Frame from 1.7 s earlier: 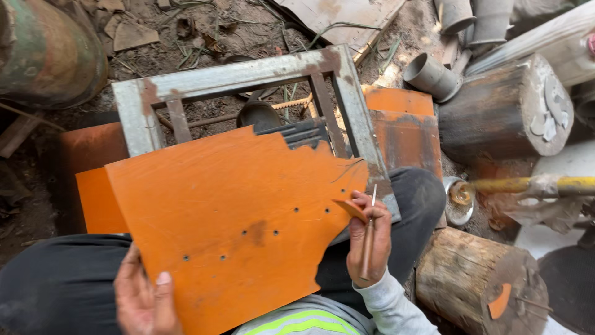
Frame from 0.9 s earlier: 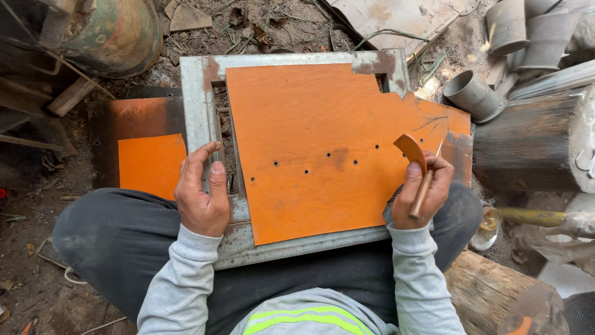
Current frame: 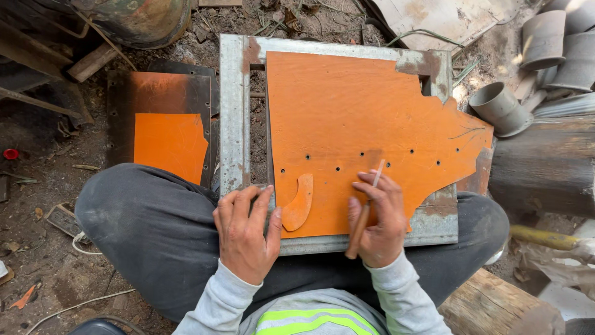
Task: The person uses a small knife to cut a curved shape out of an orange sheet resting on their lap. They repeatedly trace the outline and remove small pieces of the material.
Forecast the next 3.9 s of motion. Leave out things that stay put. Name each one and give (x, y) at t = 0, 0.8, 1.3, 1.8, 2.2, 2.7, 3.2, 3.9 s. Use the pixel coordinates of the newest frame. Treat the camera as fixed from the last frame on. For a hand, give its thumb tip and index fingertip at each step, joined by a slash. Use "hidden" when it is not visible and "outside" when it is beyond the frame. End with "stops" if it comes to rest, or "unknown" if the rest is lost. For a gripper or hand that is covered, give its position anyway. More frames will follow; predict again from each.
large orange sheet with holes: (358, 141) (372, 143) (371, 131) stops
small curved orange template: (300, 203) (328, 201) (326, 195) (324, 195) (324, 192) stops
wooden-handled awl-like knife: (363, 216) (342, 221) (337, 225) (336, 222) (336, 221) stops
left hand: (280, 213)/(270, 189) (287, 168)/(292, 157) (297, 195)/(299, 173) (296, 193)/(297, 173) (295, 194)/(295, 180) (295, 196)/(296, 181) (296, 194)/(301, 178) (297, 193)/(300, 177)
right hand: (351, 198)/(357, 184) (316, 220)/(333, 191) (313, 225)/(322, 197) (315, 222)/(321, 195) (318, 222)/(322, 194) stops

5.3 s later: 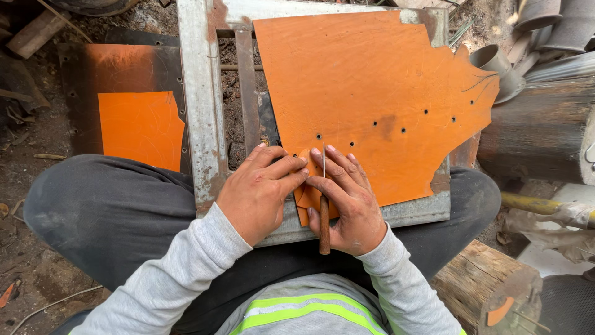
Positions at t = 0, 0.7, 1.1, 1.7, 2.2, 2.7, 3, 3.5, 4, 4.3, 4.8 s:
wooden-handled awl-like knife: (324, 206) (325, 206) (324, 208) (403, 186) (369, 164) (368, 163) (363, 172) (367, 218) (348, 271) (364, 265) (348, 249)
left hand: (284, 190)/(303, 171) (274, 184)/(296, 141) (298, 199)/(305, 173) (307, 200)/(310, 168) (310, 204)/(311, 172) (310, 208)/(312, 172) (312, 209)/(311, 173) (311, 209)/(310, 169) (310, 206)/(309, 169) (305, 205)/(307, 170) (302, 201)/(307, 166)
right hand: (313, 210)/(308, 177) (313, 212)/(308, 181) (310, 211)/(307, 179) (373, 169)/(364, 163) (341, 153)/(334, 152) (340, 153)/(333, 152) (337, 157)/(330, 157) (346, 197)/(340, 194) (335, 240)/(331, 236) (339, 241)/(332, 236) (322, 228)/(315, 224)

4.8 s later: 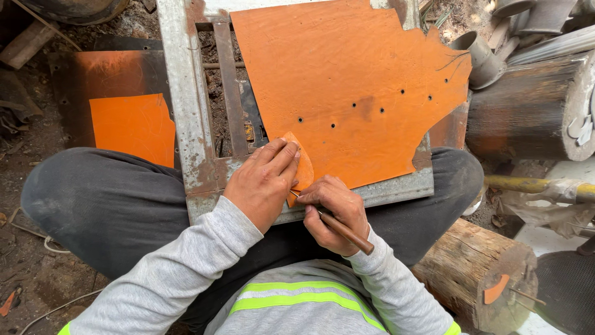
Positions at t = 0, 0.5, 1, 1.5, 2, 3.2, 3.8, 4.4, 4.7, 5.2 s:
small curved orange template: (303, 165) (305, 165) (294, 144) hidden hidden hidden (295, 156) (290, 155) (295, 156) (297, 166)
wooden-handled awl-like knife: (336, 224) (357, 227) (353, 104) (303, 94) (302, 92) (365, 96) (319, 200) (305, 199) (304, 201) (427, 154)
left hand: (291, 184)/(293, 149) (288, 183)/(295, 156) (310, 184)/(301, 158) (316, 186)/(306, 159) (317, 188)/(306, 160) (308, 180)/(307, 158) (298, 180)/(265, 122) (295, 185)/(277, 131) (296, 176)/(286, 136) (295, 182)/(280, 140)
right hand: (310, 207)/(303, 202) (332, 208)/(331, 204) (321, 121)/(315, 123) (288, 120)/(290, 127) (289, 118)/(291, 121) (333, 105)/(325, 109) (300, 178)/(296, 167) (289, 179)/(291, 174) (287, 189)/(296, 188) (399, 136)/(387, 136)

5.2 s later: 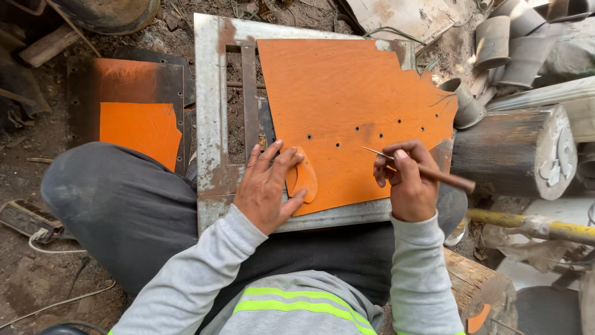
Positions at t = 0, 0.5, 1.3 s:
small curved orange template: (306, 175) (293, 168) (276, 162)
wooden-handled awl-like knife: (425, 171) (412, 199) (388, 199)
left hand: (302, 190)/(293, 148) (287, 182)/(277, 150) (262, 169)/(261, 158)
right hand: (401, 154)/(390, 154) (398, 173)/(390, 170) (385, 173)/(388, 166)

